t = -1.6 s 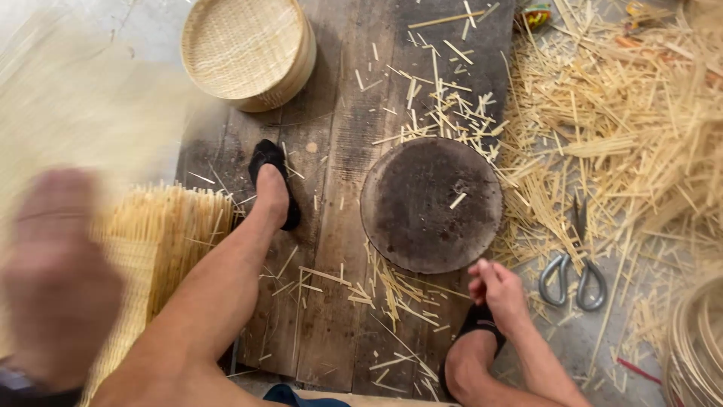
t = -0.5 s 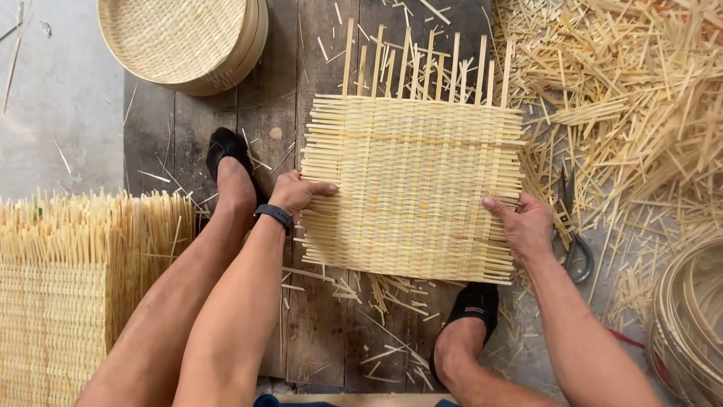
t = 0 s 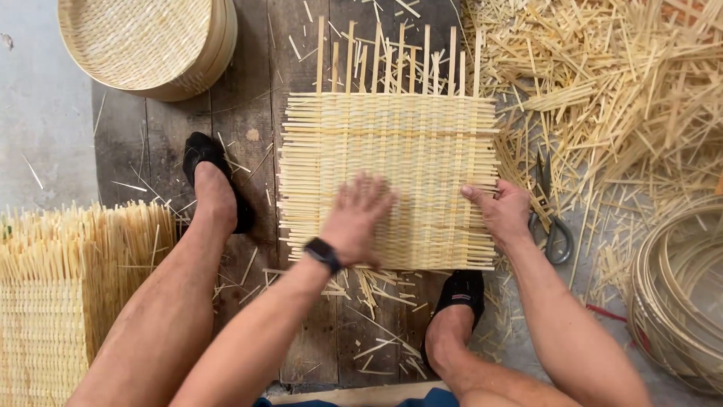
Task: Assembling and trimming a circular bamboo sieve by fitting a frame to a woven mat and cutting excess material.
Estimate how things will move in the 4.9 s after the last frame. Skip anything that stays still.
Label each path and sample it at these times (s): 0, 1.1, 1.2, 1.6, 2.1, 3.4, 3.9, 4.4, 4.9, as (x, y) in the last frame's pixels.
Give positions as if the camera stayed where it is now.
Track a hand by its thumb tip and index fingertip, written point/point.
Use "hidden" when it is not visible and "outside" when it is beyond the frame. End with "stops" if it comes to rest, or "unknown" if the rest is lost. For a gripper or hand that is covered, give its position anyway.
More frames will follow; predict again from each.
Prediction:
woven bamboo mat: (391, 179) (378, 164) (378, 164) (378, 167) (375, 173) (398, 169) stops
bamboo hoop: hidden outside outside outside outside (393, 146) (390, 148) (399, 166) (399, 169)
left hand: (382, 257)/(395, 184) (391, 266)/(411, 203) (390, 266)/(410, 203) (388, 265)/(409, 202) (389, 268)/(406, 204) (270, 152)/(294, 160) (292, 154)/(299, 140) (327, 184)/(318, 169) (327, 185)/(323, 178)
right hand: (463, 190)/(470, 184) (701, 327)/(712, 320) (693, 327)/(703, 317) (680, 330)/(682, 325) outside (521, 141)/(518, 92) (481, 155)/(485, 126) (472, 165)/(479, 151) (472, 170)/(478, 162)

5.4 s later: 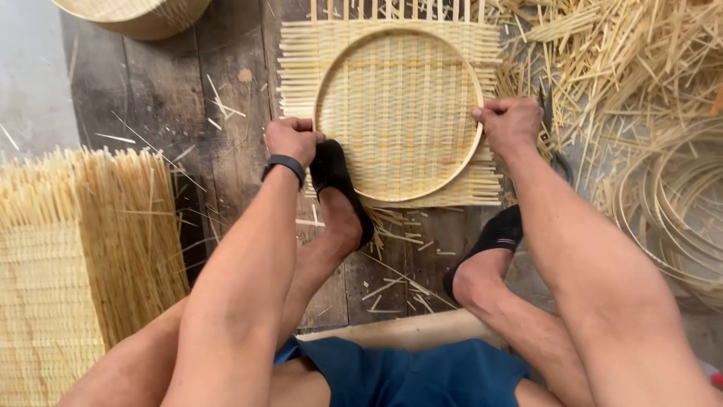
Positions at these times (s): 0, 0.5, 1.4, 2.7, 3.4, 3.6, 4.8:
woven bamboo mat: (393, 114) (393, 114) (404, 111) (398, 128) (402, 129) (400, 119) (419, 65)
bamboo hoop: (398, 114) (394, 112) (407, 108) (402, 126) (407, 122) (403, 118) (417, 77)
left hand: (319, 135)/(312, 125) (314, 133)/(307, 127) (395, 24)/(391, 18) (403, 29)/(391, 43) (327, 54)/(330, 84) (321, 64)/(323, 90) (270, 69)/(298, 74)
right hand: (475, 110)/(485, 102) (475, 114)/(484, 109) (361, 195)/(362, 145) (447, 42)/(452, 71) (339, 35)/(363, 45) outside (542, 75)/(523, 102)

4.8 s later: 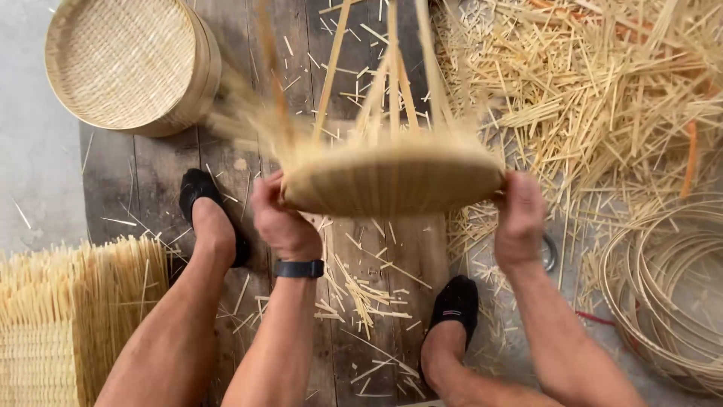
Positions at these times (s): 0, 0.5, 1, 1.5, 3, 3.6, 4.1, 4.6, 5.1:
woven bamboo mat: (390, 175) (385, 229) (388, 228) (388, 225) (389, 228) (388, 230) stops
large metal scissors: (546, 243) (546, 243) (528, 251) (532, 276) (476, 214) (478, 206) (478, 203) (498, 208) (462, 206)
left hand: (255, 181)/(284, 180) (331, 192)/(292, 164) (389, 279)/(423, 203) (399, 256)/(398, 186) (418, 260)/(410, 193) (402, 265)/(414, 200) (386, 258)/(417, 214) (381, 261)/(413, 229) (386, 259)/(411, 246)
right hand: (512, 177)/(500, 199) (483, 231)/(492, 218) (522, 275)/(524, 266) (511, 284)/(533, 276) (493, 222)/(501, 220) (476, 215)/(503, 208) (475, 215)/(502, 199) (496, 215)/(519, 218) (474, 213)/(495, 209)

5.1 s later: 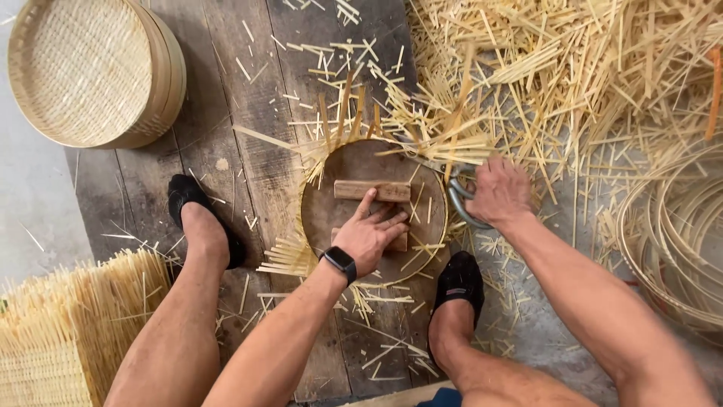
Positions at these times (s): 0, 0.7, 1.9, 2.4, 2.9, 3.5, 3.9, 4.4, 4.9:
large metal scissors: (452, 177) (471, 178) (447, 185) (445, 184) (462, 181) (442, 181) (462, 185) (454, 182) (450, 181)
left hand: (378, 242)/(403, 225) (411, 202)/(341, 183) (411, 240)/(370, 176) (400, 251)/(381, 182) (381, 246)/(388, 191) (375, 239)/(392, 201) (377, 241)/(396, 218) (373, 251)/(399, 238) (367, 260)/(389, 257)
right hand: (470, 183)/(493, 175) (489, 181)/(500, 179) (448, 179)/(479, 173) (446, 175)/(471, 151) (470, 183)/(479, 162) (444, 176)/(472, 150) (465, 180)/(477, 158) (461, 192)/(469, 156) (455, 188)/(463, 169)

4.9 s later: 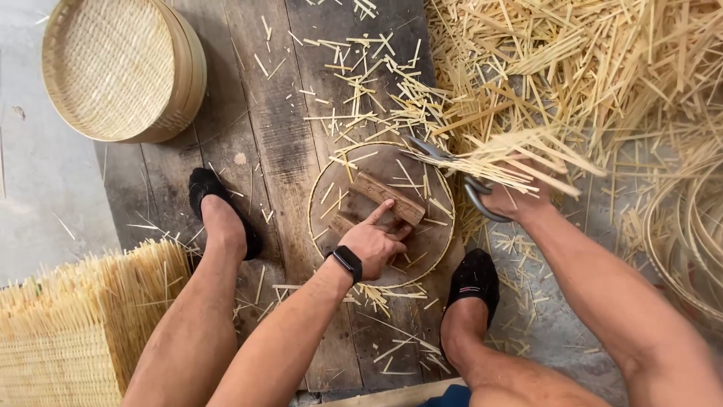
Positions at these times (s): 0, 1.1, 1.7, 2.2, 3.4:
large metal scissors: (465, 176) (536, 170) stops
left hand: (380, 256)/(403, 253) (420, 150)/(410, 148) (327, 156)/(318, 173) (322, 210)/(314, 208) (378, 269)/(376, 269)
right hand: (471, 183)/(479, 164) (457, 208)/(464, 206) (449, 229)/(466, 226) (446, 241)/(462, 244) (449, 241)/(447, 236)

